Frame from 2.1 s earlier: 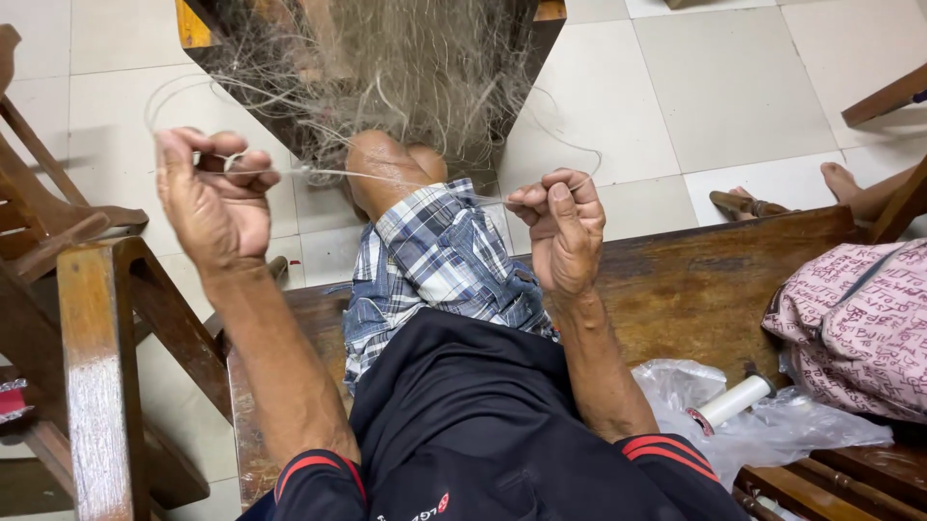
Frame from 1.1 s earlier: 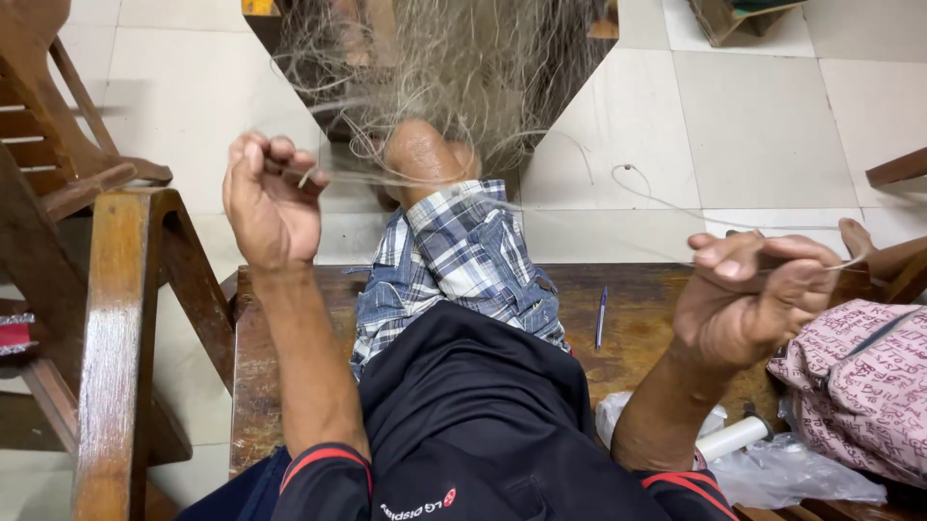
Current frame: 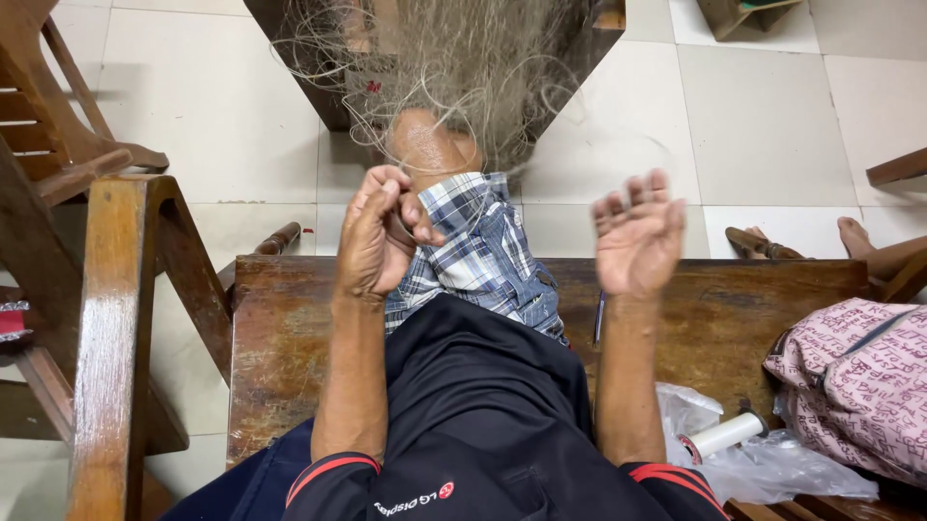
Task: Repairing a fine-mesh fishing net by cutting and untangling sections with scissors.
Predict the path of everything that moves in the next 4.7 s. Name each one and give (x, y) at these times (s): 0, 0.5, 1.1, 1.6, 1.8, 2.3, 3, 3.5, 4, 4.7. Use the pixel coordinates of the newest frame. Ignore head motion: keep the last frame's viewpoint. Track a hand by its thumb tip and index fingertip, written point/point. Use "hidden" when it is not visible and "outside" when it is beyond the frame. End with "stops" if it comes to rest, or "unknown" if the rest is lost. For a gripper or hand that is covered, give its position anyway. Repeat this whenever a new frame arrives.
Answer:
fine-mesh fishing net: (442, 69) (445, 70) (469, 65) (492, 36) (496, 39) (472, 39) (487, 44) (448, 56) (453, 54) (464, 54)
left hand: (393, 182)/(404, 179) (425, 196)/(435, 194) (536, 156)/(553, 167) (480, 79)/(498, 70) (365, 117)/(385, 110) (261, 90)/(262, 91) (258, 104)/(259, 109) (307, 138)/(308, 137) (251, 135)/(258, 134) (208, 218)/(222, 240)
right hand: (684, 199)/(656, 169) (517, 164)/(483, 156) (699, 217)/(684, 190) (802, 188)/(788, 176) (791, 158)/(783, 149) (745, 143)/(748, 135) (690, 176)/(676, 172) (773, 179)/(758, 175) unknown

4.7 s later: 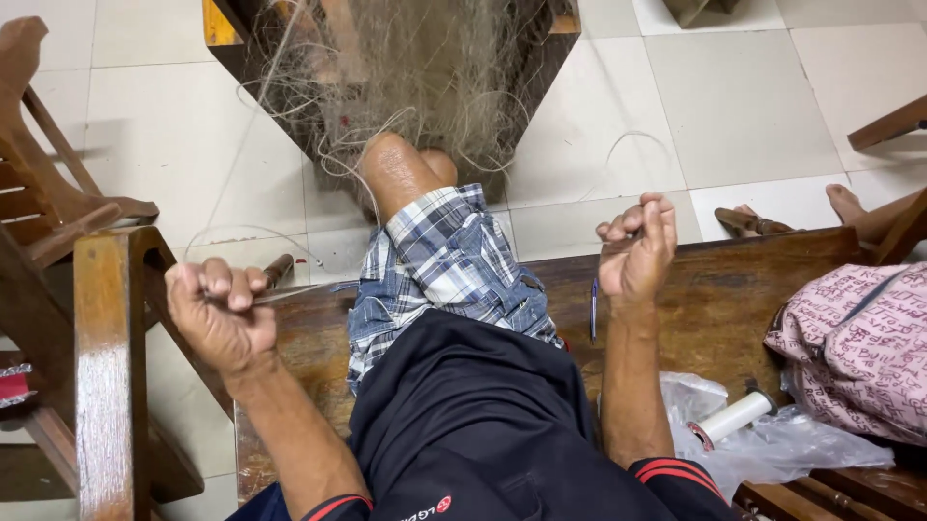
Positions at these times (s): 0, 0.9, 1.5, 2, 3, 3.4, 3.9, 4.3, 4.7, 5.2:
fine-mesh fishing net: (413, 80) (417, 82) (412, 87) (417, 90) (412, 92) (393, 94) (393, 93) (391, 91) stops
left hand: (183, 267)/(199, 287) (136, 249)/(156, 253) (101, 235)/(126, 238) (166, 219)/(172, 227) (373, 271)/(349, 261) (426, 207)/(442, 193) (361, 247)/(368, 215) (350, 259)/(356, 224) (345, 261)/(352, 222) (345, 267)/(357, 226)
right hand: (656, 200)/(651, 196) (619, 221)/(617, 219) (587, 230)/(588, 230) (614, 253)/(610, 245) (608, 269)/(606, 256) (587, 270)/(584, 258) (539, 251)/(536, 244) (529, 240)/(525, 235) (532, 235)/(520, 221) (572, 357)/(584, 330)

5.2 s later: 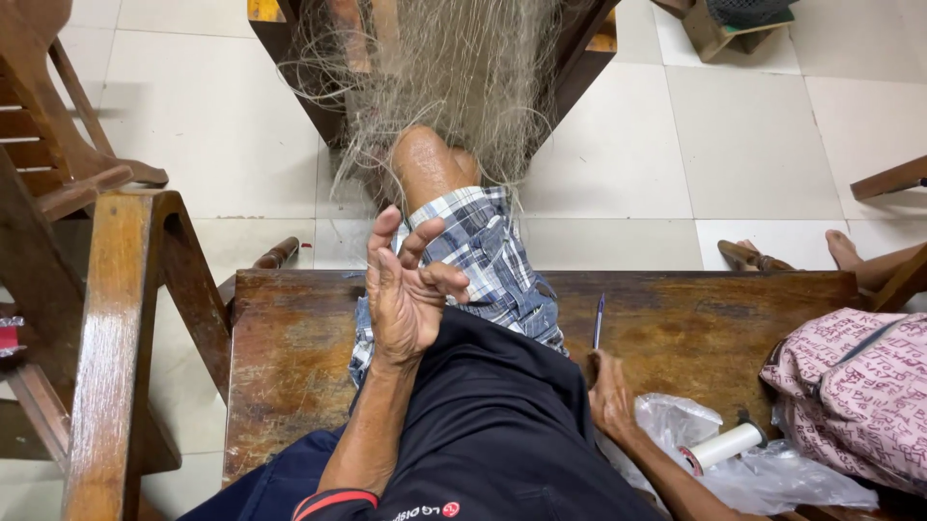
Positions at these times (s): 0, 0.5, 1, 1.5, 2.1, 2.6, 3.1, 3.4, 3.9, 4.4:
fine-mesh fishing net: (446, 80) (442, 87) (452, 111) (456, 109) (453, 102) (446, 103) (438, 102) (442, 100) (456, 99) (490, 116)
red-handled scissors: hidden hidden hidden (554, 341) (565, 350) (567, 346) (569, 350) (586, 328) (599, 310) (645, 299)
left hand: (382, 252)/(397, 212) (371, 255)/(382, 215) (362, 256)/(377, 217) (351, 256)/(370, 218) (364, 254)/(383, 219) (353, 249)/(375, 213) (337, 241)/(365, 198) (337, 244)/(376, 192) (312, 245)/(363, 200) (469, 267)/(490, 250)
right hand: (577, 369)/(591, 343) (589, 352)/(612, 328) (561, 365)/(570, 339) (555, 351)/(556, 337) (548, 355)/(556, 347) (557, 328)/(544, 321) (556, 352)/(547, 342) (583, 342)/(570, 333) (583, 330)/(576, 307) (649, 342)/(594, 287)

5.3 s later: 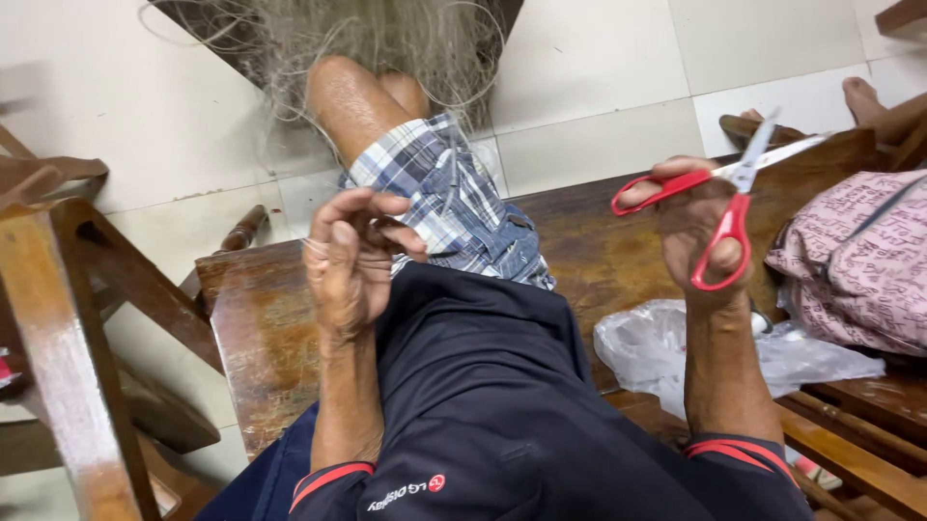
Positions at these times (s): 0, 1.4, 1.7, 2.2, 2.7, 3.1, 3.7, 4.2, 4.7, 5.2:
fine-mesh fishing net: (362, 36) outside outside outside outside outside outside outside outside outside
red-handled scissors: (729, 188) (542, 55) outside (740, 60) (846, 24) (820, 27) (789, 22) (761, 40) (687, 51) (612, 47)
left hand: (341, 231)/(361, 197) (305, 236)/(317, 195) (309, 226)/(324, 192) (280, 214)/(289, 181) (300, 146)/(311, 131) (206, 144)/(214, 147) (178, 119)/(190, 117) (273, 103)/(272, 97) (232, 88)/(233, 88) (240, 90)/(245, 86)
right hand: (719, 257)/(663, 166) (594, 88)/(491, 38) (691, 40)/outside (784, 115)/(708, 26) (867, 94)/(777, 3) (835, 91)/(754, 13) (807, 71)/(735, 8) (763, 91)/(700, 27) (647, 103)/(634, 39) (583, 99)/(569, 45)

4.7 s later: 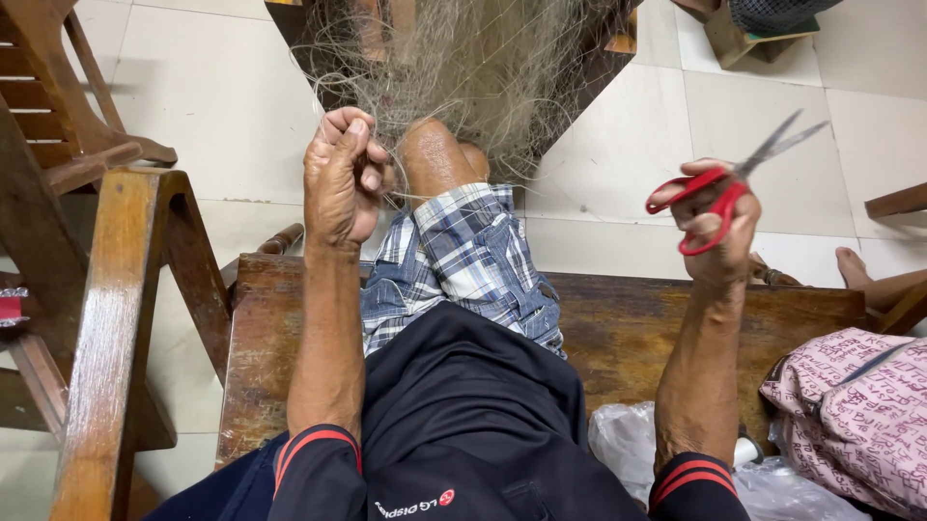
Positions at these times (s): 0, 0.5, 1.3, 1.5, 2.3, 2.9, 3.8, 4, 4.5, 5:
red-handled scissors: (729, 184) (667, 167) (665, 141) (657, 143) (585, 149) (558, 157) (536, 172) (566, 170) (660, 174) (693, 177)
left hand: (363, 120)/(363, 119) (369, 122)/(372, 121) (390, 130)/(391, 126) (392, 132)/(393, 128) (402, 136)/(404, 131) (401, 138)/(402, 134) (399, 141)/(401, 136) (378, 130)/(380, 125) (418, 139)/(414, 139) (384, 117)/(388, 122)
right hand: (691, 215)/(685, 166) (637, 200)/(630, 158) (664, 149)/(642, 126) (637, 156)/(631, 129) (551, 180)/(573, 129) (530, 180)/(553, 131) (516, 212)/(514, 163) (544, 214)/(539, 165) (623, 226)/(620, 164) (664, 224)/(652, 167)

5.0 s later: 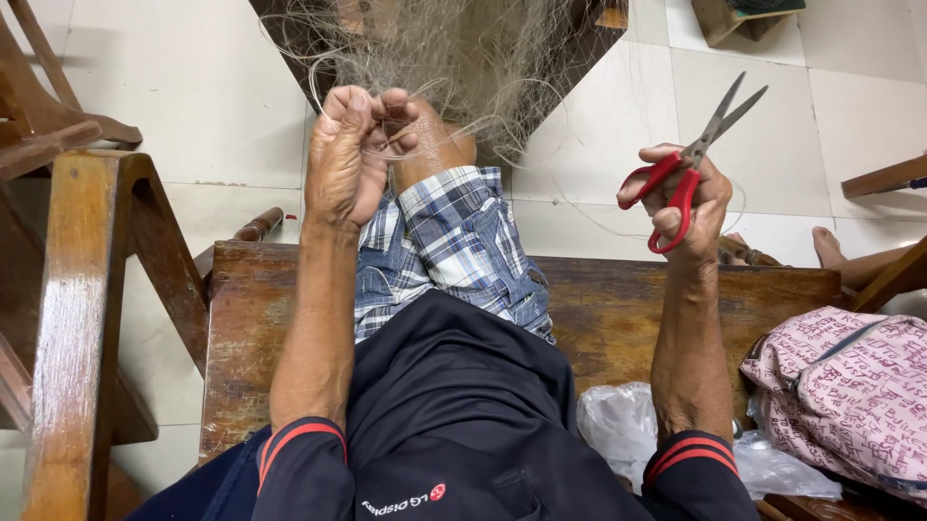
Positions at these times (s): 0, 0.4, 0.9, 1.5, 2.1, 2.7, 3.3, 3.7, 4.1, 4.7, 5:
red-handled scissors: (688, 162) (687, 159) (624, 146) (633, 131) (620, 127) (530, 165) (550, 132) (493, 126) (480, 160) (465, 143) (467, 140)
left hand: (364, 96)/(368, 102) (349, 91)/(361, 98) (332, 100)/(347, 104) (336, 97)/(349, 99) (342, 97)/(354, 107) (342, 96)/(357, 106) (342, 99)/(360, 112) (357, 104)/(375, 115) stops
right hand: (658, 212)/(646, 151) (660, 205)/(647, 148) (600, 188)/(591, 142) (627, 170)/(597, 126) (615, 169)/(582, 126) (542, 209)/(501, 189) (557, 167)/(524, 161) (510, 154)/(460, 154) (481, 187)/(453, 182) (462, 169)/(440, 168) (463, 165)/(441, 165)

